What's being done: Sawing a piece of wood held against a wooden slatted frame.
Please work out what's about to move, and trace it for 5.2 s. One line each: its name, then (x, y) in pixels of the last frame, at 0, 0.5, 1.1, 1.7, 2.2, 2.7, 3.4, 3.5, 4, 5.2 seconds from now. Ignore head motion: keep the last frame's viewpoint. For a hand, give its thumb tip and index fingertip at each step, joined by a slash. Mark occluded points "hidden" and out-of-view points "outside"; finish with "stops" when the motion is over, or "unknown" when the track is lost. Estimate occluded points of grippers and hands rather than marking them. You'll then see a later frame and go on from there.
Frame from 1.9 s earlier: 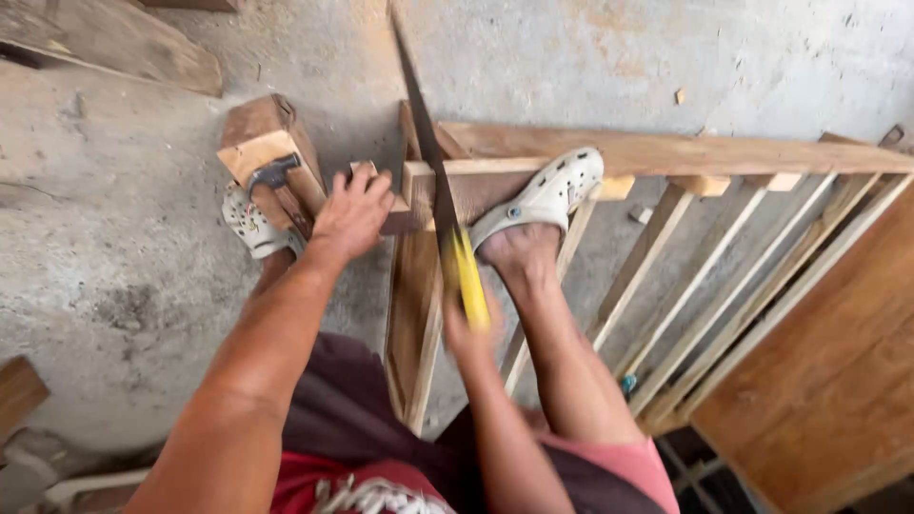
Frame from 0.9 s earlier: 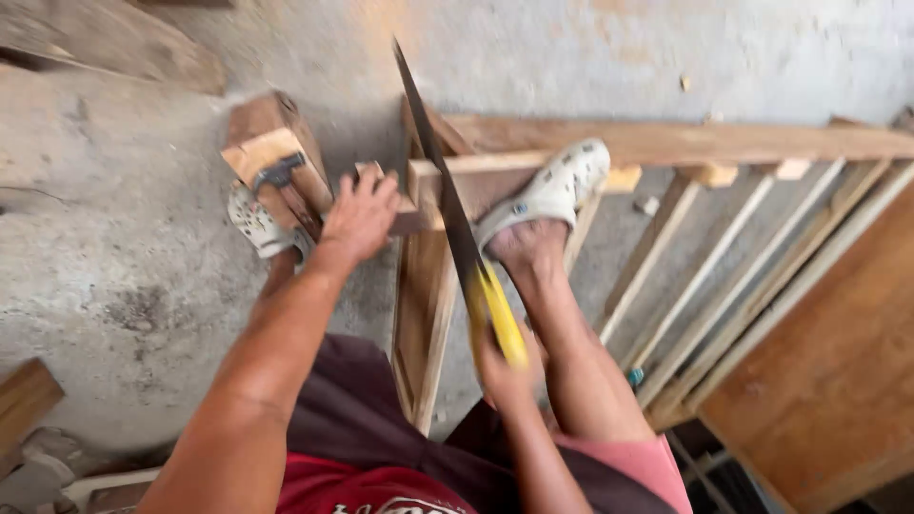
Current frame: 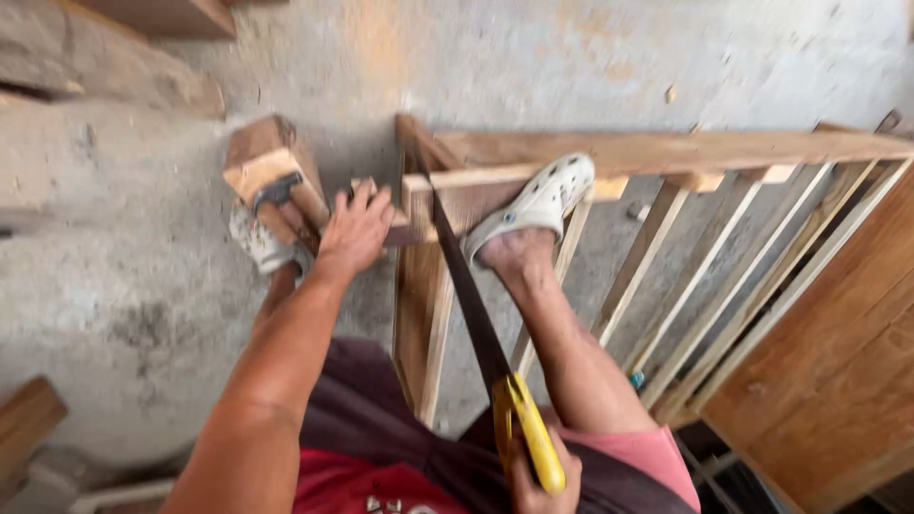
hand saw with yellow handle: (474, 314) (475, 334) (466, 292) (440, 220) (558, 337) (659, 406) (587, 331) (608, 329) (631, 342) (581, 312)
notched dark brown wooden board: (457, 201) (452, 211) (454, 186) (457, 203) (462, 212) (471, 204) (495, 330) (517, 322) (459, 200) (432, 210)
left hand: (375, 245)/(382, 211) (371, 259)/(381, 211) (377, 241)/(383, 197) (374, 248)/(369, 198) (384, 255)/(394, 206) (403, 214)/(380, 182) (478, 370)/(479, 308) (570, 365)/(567, 299) (565, 191)/(541, 164) (397, 248)/(439, 180)
right hand: (484, 212)/(489, 208) (494, 215)/(499, 217) (459, 223)/(466, 218) (458, 327)/(464, 321) outside/(605, 498) outside (561, 440)/(572, 427) (585, 437)/(594, 421) (604, 434)/(614, 419) (585, 434)/(606, 415)

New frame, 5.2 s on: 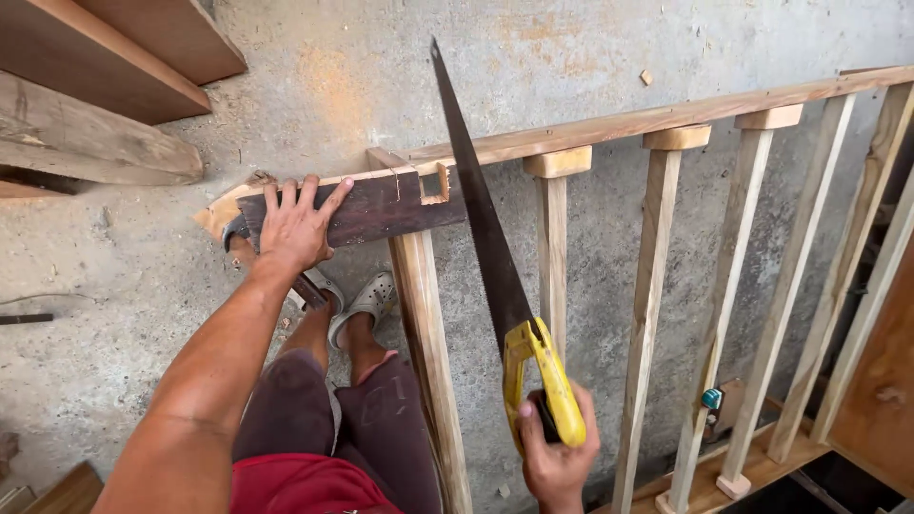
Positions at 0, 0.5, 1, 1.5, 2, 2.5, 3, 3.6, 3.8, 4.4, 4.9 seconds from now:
hand saw with yellow handle: (496, 264) (434, 275) (390, 252) (404, 278) (411, 276) (413, 287) (358, 186) (374, 234) (367, 215) (352, 152) (339, 142)
notched dark brown wooden board: (354, 208) (333, 218) (328, 215) (327, 221) (333, 214) (331, 213) (329, 217) stops
left hand: (330, 253)/(352, 177) (316, 258)/(335, 190) (312, 258)/(332, 193) (313, 264)/(332, 195) (313, 264)/(330, 195) (311, 263)/(329, 192) (311, 257)/(332, 194) (308, 256)/(331, 196) (304, 251)/(327, 193) (302, 242)/(338, 192) (290, 236)/(326, 185)
right hand: (526, 401)/(550, 377) (478, 445)/(500, 415) (431, 363)/(454, 337) (450, 404)/(468, 374) (455, 407)/(475, 378) (453, 422)/(474, 392) (395, 257)/(410, 248) (414, 324)/(429, 311) (410, 300)/(436, 273) (378, 223)/(398, 209) (369, 200)/(381, 188)

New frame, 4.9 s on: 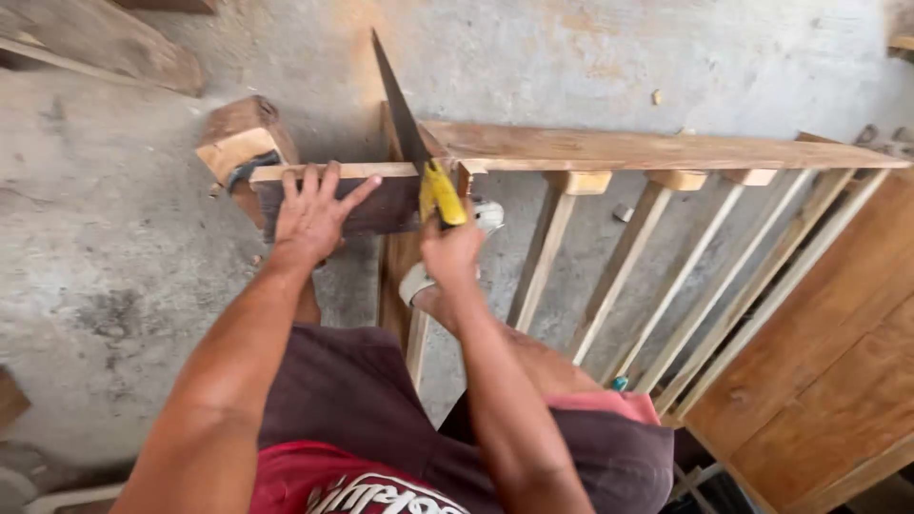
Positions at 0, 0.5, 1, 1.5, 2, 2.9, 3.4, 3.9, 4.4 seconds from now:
hand saw with yellow handle: (411, 140) (401, 118) (393, 123) (410, 150) (418, 184) (397, 131) (421, 254) (435, 283) (435, 287)
notched dark brown wooden board: (363, 201) (354, 188) (348, 188) (358, 201) (360, 209) (358, 187) (349, 192) stops
left hand: (323, 215)/(373, 170) (318, 210)/(369, 168) (321, 212)/(367, 169) (319, 210)/(370, 160) (314, 209)/(368, 167) (327, 209)/(376, 162) (313, 196)/(367, 157) (309, 207)/(361, 165) (311, 210)/(362, 169)
right hand: (432, 209)/(444, 197) (423, 209)/(432, 201) (418, 223)/(427, 211) (433, 263)/(442, 259) (432, 287)/(448, 281) (427, 206)/(436, 197) (467, 348)/(477, 323) (476, 391)/(485, 365) (478, 407)/(488, 380)

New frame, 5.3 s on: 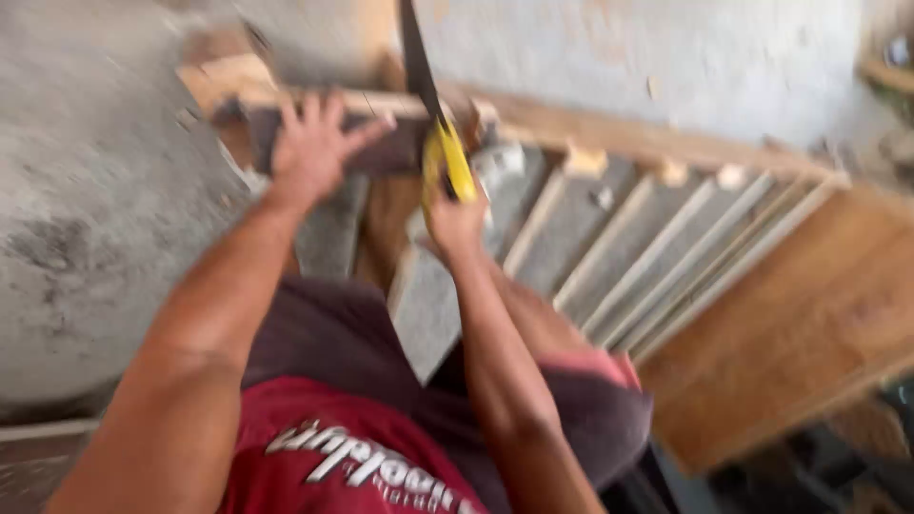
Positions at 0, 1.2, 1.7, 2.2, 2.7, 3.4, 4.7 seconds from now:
hand saw with yellow handle: (426, 89) (432, 127) (419, 78) (423, 98) (440, 100) (427, 123) (710, 283)
notched dark brown wooden board: (366, 137) (374, 144) (362, 115) (369, 144) (386, 132) (376, 157) (381, 171)
left hand: (341, 160)/(399, 129) (323, 150)/(388, 120) (327, 155)/(389, 125) (327, 142)/(397, 115) (351, 157)/(407, 131) (344, 158)/(403, 127) (362, 183)/(348, 115)
right hand: (459, 231)/(468, 217) (450, 236)/(457, 214) (437, 182)/(444, 175) (447, 200)/(458, 184) (440, 203)/(455, 196) (447, 200)/(452, 199) (661, 476)/(668, 455)

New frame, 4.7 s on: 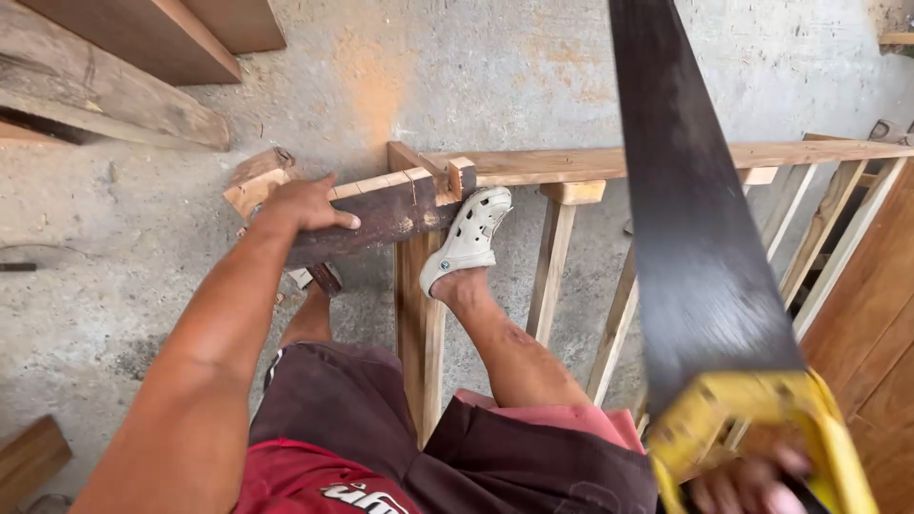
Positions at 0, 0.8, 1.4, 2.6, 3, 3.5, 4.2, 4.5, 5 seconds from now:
hand saw with yellow handle: (703, 257) (617, 236) (642, 254) (657, 290) (604, 287) (516, 303) (453, 309) (436, 275) (420, 272)
notched dark brown wooden board: (371, 217) (440, 219) (447, 227) (408, 197) (420, 199) (418, 187) (415, 193) stops
left hand: (353, 230)/(335, 173) (409, 255)/(434, 218) (452, 239)/(425, 186) (427, 218)/(420, 237) (368, 163)/(343, 139) (351, 180)/(338, 163) (347, 180)/(336, 167) stops
right hand: (698, 488)/(704, 462) (665, 387)/(672, 361) (683, 397)/(692, 379) outside/(745, 477) (649, 486)/(677, 420) (583, 483)/(609, 449) (503, 443)/(516, 412) (481, 388)/(493, 356) (474, 362)/(477, 318)

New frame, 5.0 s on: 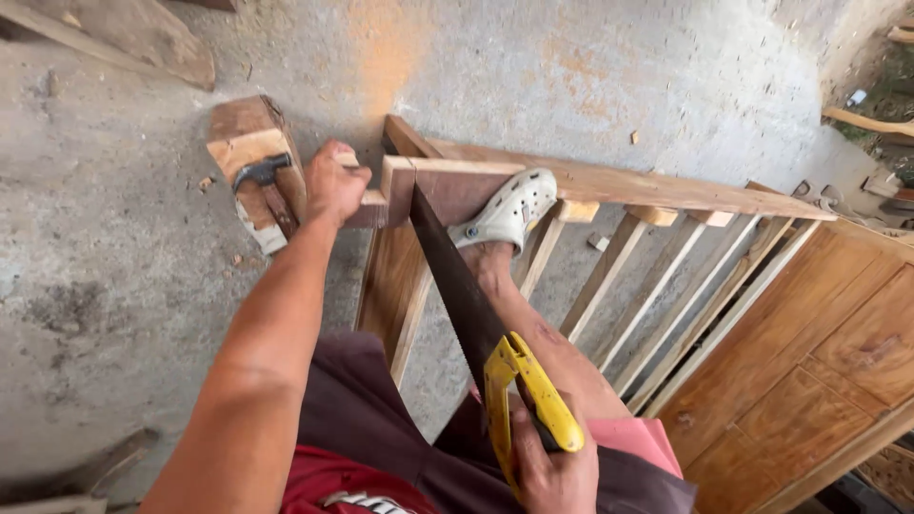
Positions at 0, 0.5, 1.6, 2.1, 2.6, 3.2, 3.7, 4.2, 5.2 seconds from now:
hand saw with yellow handle: (460, 293) (447, 288) (432, 257) (408, 154) (430, 143) (447, 229) (455, 254) (465, 273) (473, 301)
notched dark brown wooden board: (434, 194) (431, 194) (438, 183) (430, 191) (459, 183) (451, 186) (454, 175) (460, 169) (453, 174)
left hand: (363, 170)/(350, 156) (357, 182)/(342, 165) (366, 169)/(347, 151) (372, 190)/(341, 164) (387, 182)/(350, 148) (382, 176)/(345, 144) (383, 170)/(347, 141) stops
right hand: (510, 391)/(514, 347) (484, 385)/(488, 363) (429, 263)/(435, 248) (436, 255)/(443, 245) (457, 236)/(462, 228) (452, 231)/(458, 223) (453, 238)/(458, 219) (453, 204)/(464, 197) (476, 230)/(484, 222)

